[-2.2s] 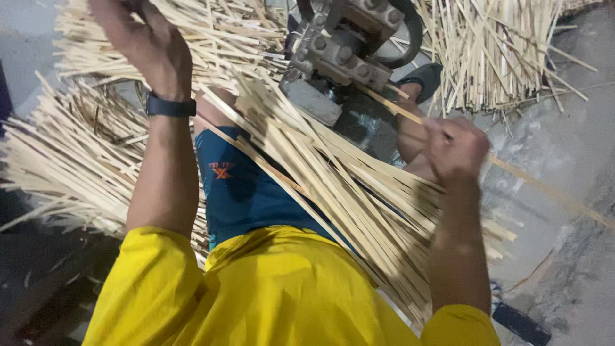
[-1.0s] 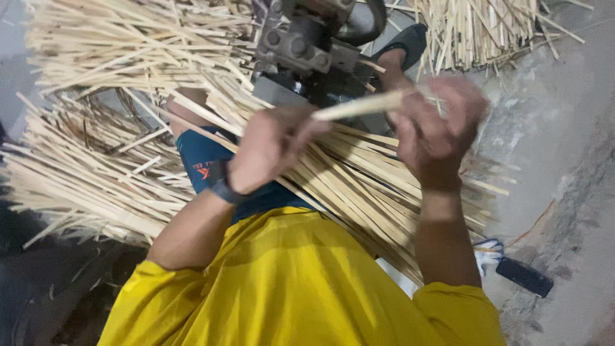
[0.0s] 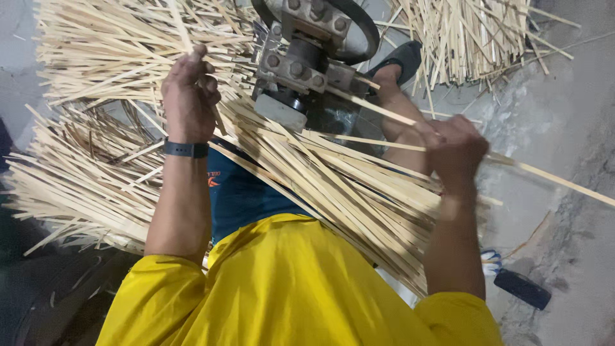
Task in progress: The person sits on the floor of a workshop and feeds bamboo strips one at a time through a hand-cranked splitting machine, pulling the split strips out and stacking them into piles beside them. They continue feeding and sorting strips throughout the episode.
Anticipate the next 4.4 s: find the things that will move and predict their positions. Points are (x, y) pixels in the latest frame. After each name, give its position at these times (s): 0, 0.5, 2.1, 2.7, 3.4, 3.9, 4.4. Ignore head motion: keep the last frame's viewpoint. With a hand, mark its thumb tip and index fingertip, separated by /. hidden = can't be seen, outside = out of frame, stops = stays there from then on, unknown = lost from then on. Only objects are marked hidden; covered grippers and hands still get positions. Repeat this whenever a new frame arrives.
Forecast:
bunch of split bamboo strips: (192, 58) (197, 63) (203, 70) (210, 37) (211, 28) (260, 14) (159, 29)
bamboo strip: (466, 146) (345, 89) hidden hidden hidden hidden hidden
bamboo strip: hidden hidden (451, 152) (373, 107) (232, 27) (329, 1) hidden
left hand: (194, 53)/(203, 47) (203, 55)/(203, 65) (222, 73)/(215, 67) (219, 25)/(221, 29) (208, 1)/(213, 5) (302, 79)/(312, 59) outside
right hand: (423, 121)/(426, 122) (350, 145)/(355, 145) (432, 147)/(439, 144) (387, 113)/(392, 112) (387, 109)/(389, 103) (407, 95)/(423, 65) (432, 124)/(437, 122)

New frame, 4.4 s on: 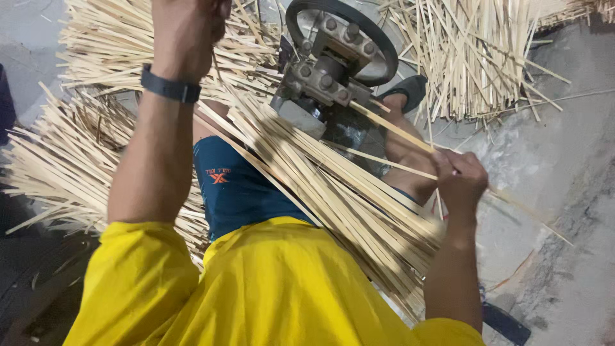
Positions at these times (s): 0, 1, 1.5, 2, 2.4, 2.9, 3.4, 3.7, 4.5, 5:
bunch of split bamboo strips: (204, 29) (216, 44) (215, 49) (231, 65) (235, 68) (231, 66) (234, 72) (236, 71) (249, 61) (225, 58)
bamboo strip: (459, 168) (247, 40) hidden hidden hidden hidden hidden hidden hidden hidden
bamboo strip: (413, 171) (430, 177) (468, 177) (389, 123) hidden hidden hidden hidden hidden hidden
bamboo strip: hidden hidden hidden hidden (399, 191) (467, 179) (386, 123) hidden hidden hidden
bamboo strip: hidden hidden hidden hidden hidden hidden hidden (420, 177) (343, 102) hidden
left hand: outside/(225, 1) (209, 4)/(221, 13) (204, 15)/(224, 28) (238, 34)/(250, 43) (244, 38)/(250, 50) (242, 43)/(248, 52) (249, 46)/(249, 60) (250, 47)/(250, 61) (261, 36)/(272, 42) (219, 18)/(231, 32)
right hand: (437, 151)/(442, 150) (391, 168)/(398, 164) (460, 172)/(467, 171) (351, 165)/(358, 159) (367, 175)/(372, 168) (440, 163)/(445, 168) (345, 167)/(354, 165) (403, 163)/(405, 164) (383, 146)/(390, 145) (357, 177)/(362, 166)

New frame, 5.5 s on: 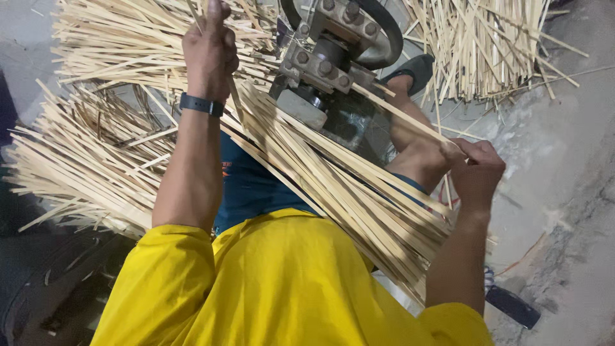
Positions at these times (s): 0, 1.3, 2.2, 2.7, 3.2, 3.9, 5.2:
bunch of split bamboo strips: (213, 43) (227, 47) (219, 49) (222, 52) (222, 50) (315, 93) (208, 63)
bamboo strip: hidden hidden (449, 149) (410, 113) hidden hidden hidden
bamboo strip: hidden hidden hidden hidden (446, 160) (403, 109) hidden
left hand: (212, 6)/(228, 19) (242, 20)/(244, 25) (234, 18)/(239, 30) (238, 23)/(242, 34) (237, 22)/(242, 37) (327, 99)/(326, 112) (218, 36)/(228, 50)
right hand: (445, 145)/(453, 140) (399, 124)/(404, 122) (448, 144)/(448, 148) (349, 138)/(351, 130) (437, 152)/(441, 156) (426, 131)/(439, 120) (453, 141)/(461, 148)

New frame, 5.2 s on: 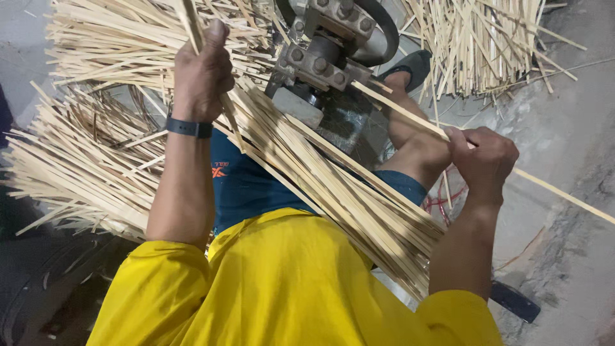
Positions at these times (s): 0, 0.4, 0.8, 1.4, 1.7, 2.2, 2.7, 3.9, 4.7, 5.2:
bunch of split bamboo strips: (206, 56) (221, 59) (219, 54) (209, 49) (213, 47) (219, 56) (218, 51) (190, 31) (165, 40) (178, 46)
bamboo strip: (480, 154) (440, 143) (336, 86) hidden hidden hidden hidden hidden hidden hidden
bamboo strip: hidden hidden (389, 181) (476, 165) (456, 158) (355, 70) hidden hidden hidden hidden
bamboo strip: hidden hidden hidden hidden hidden (379, 179) (468, 159) (232, 25) hidden hidden
bamboo strip: hidden hidden hidden hidden hidden hidden hidden (379, 170) (416, 196) (398, 191)
left hand: (216, 27)/(225, 42) (236, 30)/(238, 40) (233, 25)/(236, 27) (217, 24)/(231, 33) (228, 23)/(231, 37) (232, 30)/(234, 40) (235, 30)/(236, 35) outside/(208, 7) outside/(165, 9) (178, 3)/(183, 9)
right hand: (455, 133)/(462, 140) (379, 137)/(384, 123) (357, 159)/(358, 158) (447, 145)/(455, 153) (409, 131)/(419, 122) (357, 159)/(356, 160) (428, 138)/(432, 133) (368, 167)/(369, 161) (387, 178)/(387, 172) (377, 174)/(380, 171)

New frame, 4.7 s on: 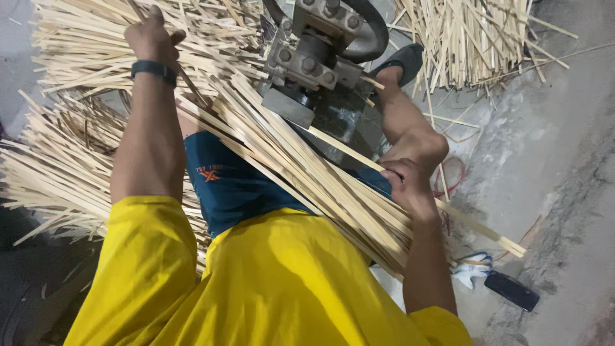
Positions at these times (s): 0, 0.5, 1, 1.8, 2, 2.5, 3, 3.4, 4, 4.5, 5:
bunch of split bamboo strips: (159, 43) (171, 49) (177, 48) (188, 51) (212, 57) (284, 93) (99, 61) (140, 51) (184, 48) (188, 51) (188, 55)
bamboo strip: (413, 187) (395, 183) (407, 179) (417, 141) (408, 149) (352, 94) hidden hidden hidden hidden hidden
bamboo strip: hidden hidden hidden (396, 180) (396, 180) (396, 180) (385, 178) (434, 147) (377, 96) hidden hidden
bamboo strip: hidden hidden hidden hidden hidden hidden hidden hidden hidden (368, 165) (427, 177)
left hand: outside/(157, 12) (170, 6)/(175, 12) (182, 15)/(188, 20) (200, 25)/(208, 34) (235, 53)/(254, 53) (300, 102)/(314, 114) (51, 24)/(89, 28) (117, 23)/(155, 31) (190, 20)/(211, 30) (193, 25)/(212, 33) (199, 27)/(213, 40)
right hand: (384, 171)/(383, 165) (374, 168)/(377, 164) (380, 163)/(378, 162) (427, 145)/(430, 143) (424, 152)/(432, 151) (450, 108)/(449, 105) (352, 162)/(352, 155) (427, 141)/(428, 140) (350, 152)/(351, 149) (361, 163)/(358, 161) (443, 184)/(447, 177)

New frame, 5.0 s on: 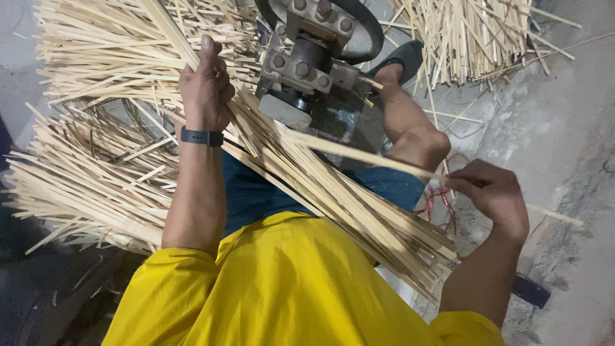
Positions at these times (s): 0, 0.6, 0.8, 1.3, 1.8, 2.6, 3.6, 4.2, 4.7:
bunch of split bamboo strips: (195, 65) (210, 81) (221, 86) (151, 101) (149, 108) (180, 58) (203, 42) (195, 50) (200, 48)
bamboo strip: (432, 176) (360, 154) (344, 148) hidden hidden hidden hidden hidden hidden
bamboo strip: hidden hidden hidden hidden (378, 168) (468, 144) (228, 44) hidden hidden
bamboo strip: hidden hidden hidden hidden hidden hidden (384, 162) (443, 138) (385, 105)
left hand: (205, 39)/(218, 50) (230, 72)/(244, 80) (240, 92)/(245, 91) (158, 92)/(188, 96) (147, 82)/(155, 68) (173, 23)/(200, 35) (198, 10)/(218, 13) (191, 18)/(208, 24) (208, 20)/(215, 35)
right hand: (450, 183)/(453, 176) (376, 154)/(379, 153) (377, 153)/(376, 152) (375, 121)/(411, 100) (346, 164)/(356, 157) (452, 135)/(459, 136) (368, 145)/(373, 144) (465, 146)/(470, 150) (367, 139)/(373, 130)

